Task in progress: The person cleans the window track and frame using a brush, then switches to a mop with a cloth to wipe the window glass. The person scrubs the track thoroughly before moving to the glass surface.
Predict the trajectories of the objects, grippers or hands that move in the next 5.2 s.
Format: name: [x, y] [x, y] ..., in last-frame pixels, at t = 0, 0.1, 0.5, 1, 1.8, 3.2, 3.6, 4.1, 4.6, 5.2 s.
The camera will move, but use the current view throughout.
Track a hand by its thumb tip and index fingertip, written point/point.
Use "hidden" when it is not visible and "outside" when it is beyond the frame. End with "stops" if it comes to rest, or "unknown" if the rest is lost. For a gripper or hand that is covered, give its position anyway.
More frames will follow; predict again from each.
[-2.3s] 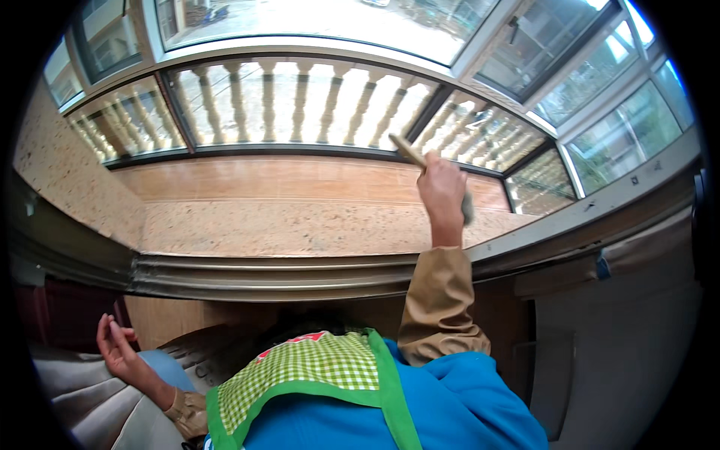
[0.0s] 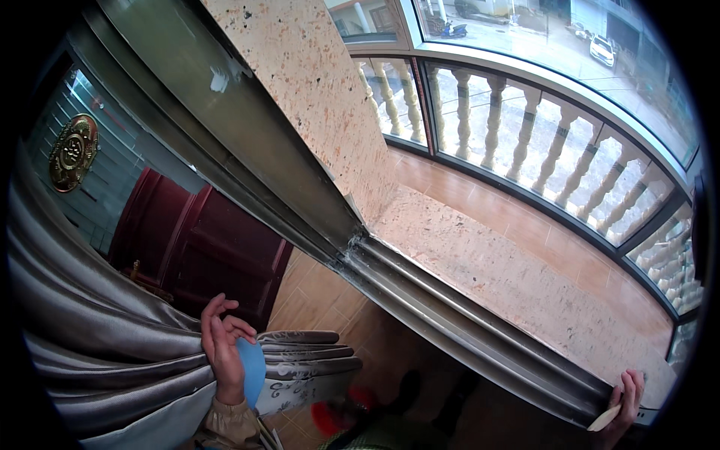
wooden-handled paintbrush: [613, 412] [614, 415] hidden hidden [417, 184] [613, 338] [597, 331] [637, 401] [653, 365] hidden
left hand: [212, 315]/[223, 293] [214, 312]/[225, 289] [224, 310]/[230, 287] [230, 303]/[241, 282] [250, 304]/[252, 288] [272, 302]/[270, 288] [283, 298]/[282, 283] [279, 297]/[278, 282] [279, 299]/[279, 283] [287, 303]/[289, 288]

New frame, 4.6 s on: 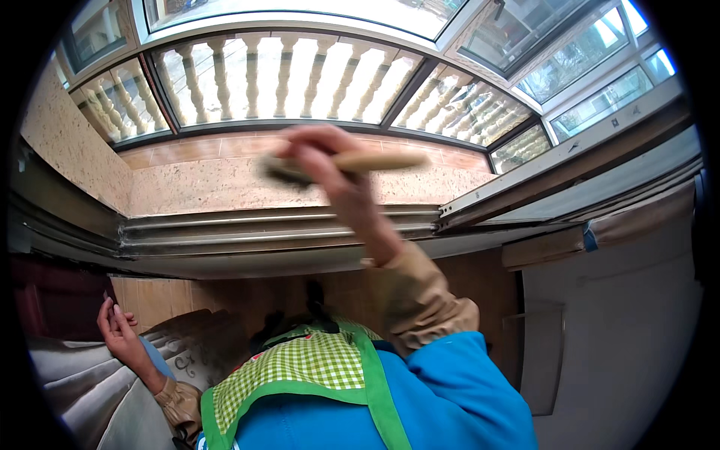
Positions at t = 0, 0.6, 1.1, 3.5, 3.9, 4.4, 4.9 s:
wooden-handled paintbrush: [335, 164] [433, 215] [445, 226] [124, 224] [120, 198] [135, 177] [114, 194]
left hand: [115, 309]/[108, 298] [119, 305]/[113, 294] [130, 301]/[126, 292] [117, 348]/[112, 344] [117, 351]/[112, 346] [118, 338]/[112, 334] [119, 336]/[112, 331]
right hand: [303, 146]/[291, 138] [418, 203]/[411, 200] [420, 216]/[408, 215] [114, 221]/[108, 224] [120, 200]/[115, 201] [115, 180]/[119, 183] [111, 197]/[109, 193]

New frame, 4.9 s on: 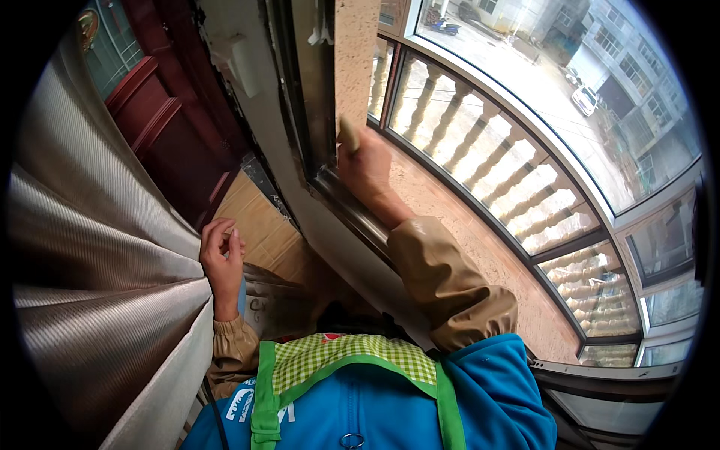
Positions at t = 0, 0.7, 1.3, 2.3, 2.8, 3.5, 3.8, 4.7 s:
wooden-handled paintbrush: [348, 142] [362, 149] [376, 179] [318, 160] [403, 141] [364, 161] [317, 148] [326, 140]
left hand: [236, 231]/[234, 222] [221, 240]/[219, 232] [230, 233]/[230, 225] [216, 247]/[214, 239] [209, 251]/[209, 244] [220, 243]/[219, 236] stops
right hand: [343, 141]/[345, 137] [367, 150]/[365, 149] [380, 179]/[376, 179] [321, 150]/[324, 150] [388, 140]/[384, 144] [365, 148]/[366, 151] [315, 155]/[313, 152] [320, 149]/[321, 149]

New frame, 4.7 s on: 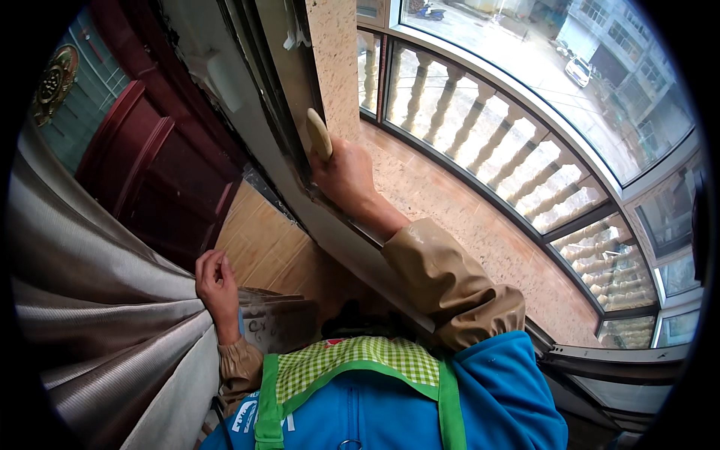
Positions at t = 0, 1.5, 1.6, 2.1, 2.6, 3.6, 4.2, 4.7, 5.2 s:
wooden-handled paintbrush: [321, 144] [565, 336] [558, 342] [544, 354] [543, 345] [542, 352] [547, 380] [517, 371] [415, 447]
left hand: [224, 258]/[224, 252] [279, 240]/[265, 212] [283, 240]/[271, 212] [289, 236]/[279, 207] [287, 225]/[276, 198] [294, 227]/[284, 196] [398, 238]/[399, 214] [395, 212]/[396, 189] [507, 318]/[511, 302]
right hand: [315, 154]/[316, 154] [569, 321]/[572, 315] [562, 326]/[566, 319] [554, 343]/[560, 331] [555, 333]/[561, 325] [551, 346]/[555, 335] [562, 386]/[566, 377] [525, 369]/[516, 355] [425, 438]/[421, 432]

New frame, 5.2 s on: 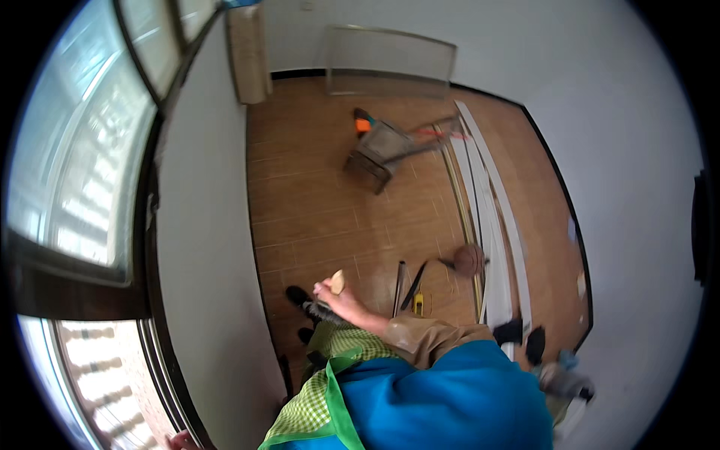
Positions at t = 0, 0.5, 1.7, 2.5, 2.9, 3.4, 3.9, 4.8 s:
wooden-handled paintbrush: [331, 295] [418, 265] [377, 148] [397, 153] hidden hidden hidden hidden
mop with metal pole and green head: hidden hidden [389, 328] [389, 328] [387, 354] [395, 377] [370, 341] [395, 376]
yellow and gray cloth: hidden hidden [397, 371] [397, 371] [397, 371] [397, 371] [387, 369] [421, 400]
left hand: [176, 436]/[168, 437] [292, 283]/[289, 271] [365, 162]/[362, 163] [366, 224]/[363, 228] [411, 255]/[407, 256] [406, 342]/[405, 339] [387, 357]/[388, 364] [421, 383]/[419, 383]
right hand: [317, 286]/[317, 292] [419, 254]/[405, 256] [413, 224]/[425, 220] [383, 321]/[374, 320] [377, 341]/[373, 341] [365, 343]/[360, 340] [371, 299]/[364, 297] [382, 339]/[389, 332]

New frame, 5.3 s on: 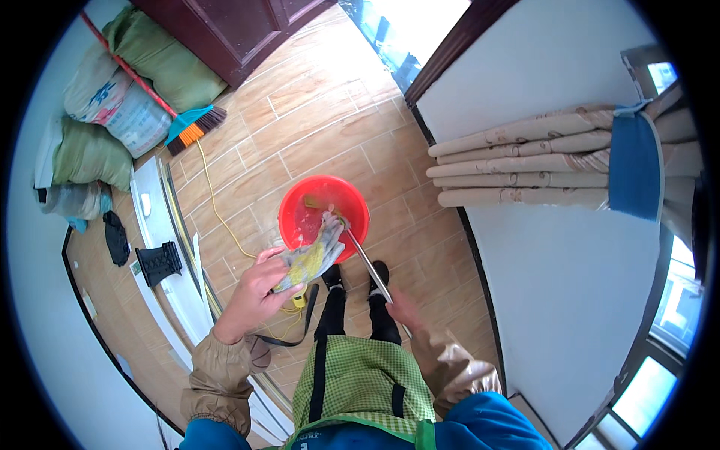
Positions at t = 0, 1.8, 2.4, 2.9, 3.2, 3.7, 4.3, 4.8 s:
mop with metal pole and green head: [369, 267] [324, 289] [324, 289] hidden hidden hidden hidden hidden
yellow and gray cloth: [312, 258] [311, 245] [304, 249] [301, 239] [290, 245] hidden hidden hidden
left hand: [300, 288]/[295, 279] [286, 233]/[315, 236] [295, 248]/[311, 238] [319, 268]/[300, 244] [307, 250]/[287, 218] [215, 227]/[216, 151] [159, 247]/[189, 128] unknown
right hand: [387, 303]/[391, 287] [332, 209]/[325, 208] [309, 205]/[303, 208] [290, 222]/[304, 212] [283, 217]/[296, 204] [192, 234]/[207, 206] [168, 258]/[183, 225] outside/[245, 439]

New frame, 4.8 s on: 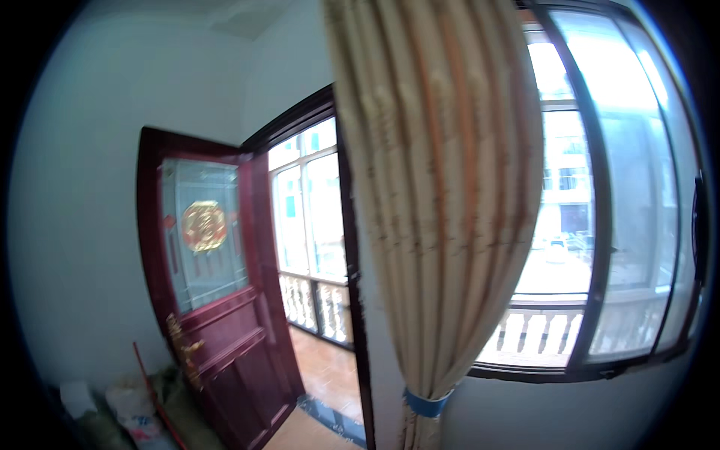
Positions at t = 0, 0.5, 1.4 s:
left hand: [334, 447]/[329, 434] [470, 445]/[459, 431] outside
right hand: outside outside [509, 427]/[509, 419]

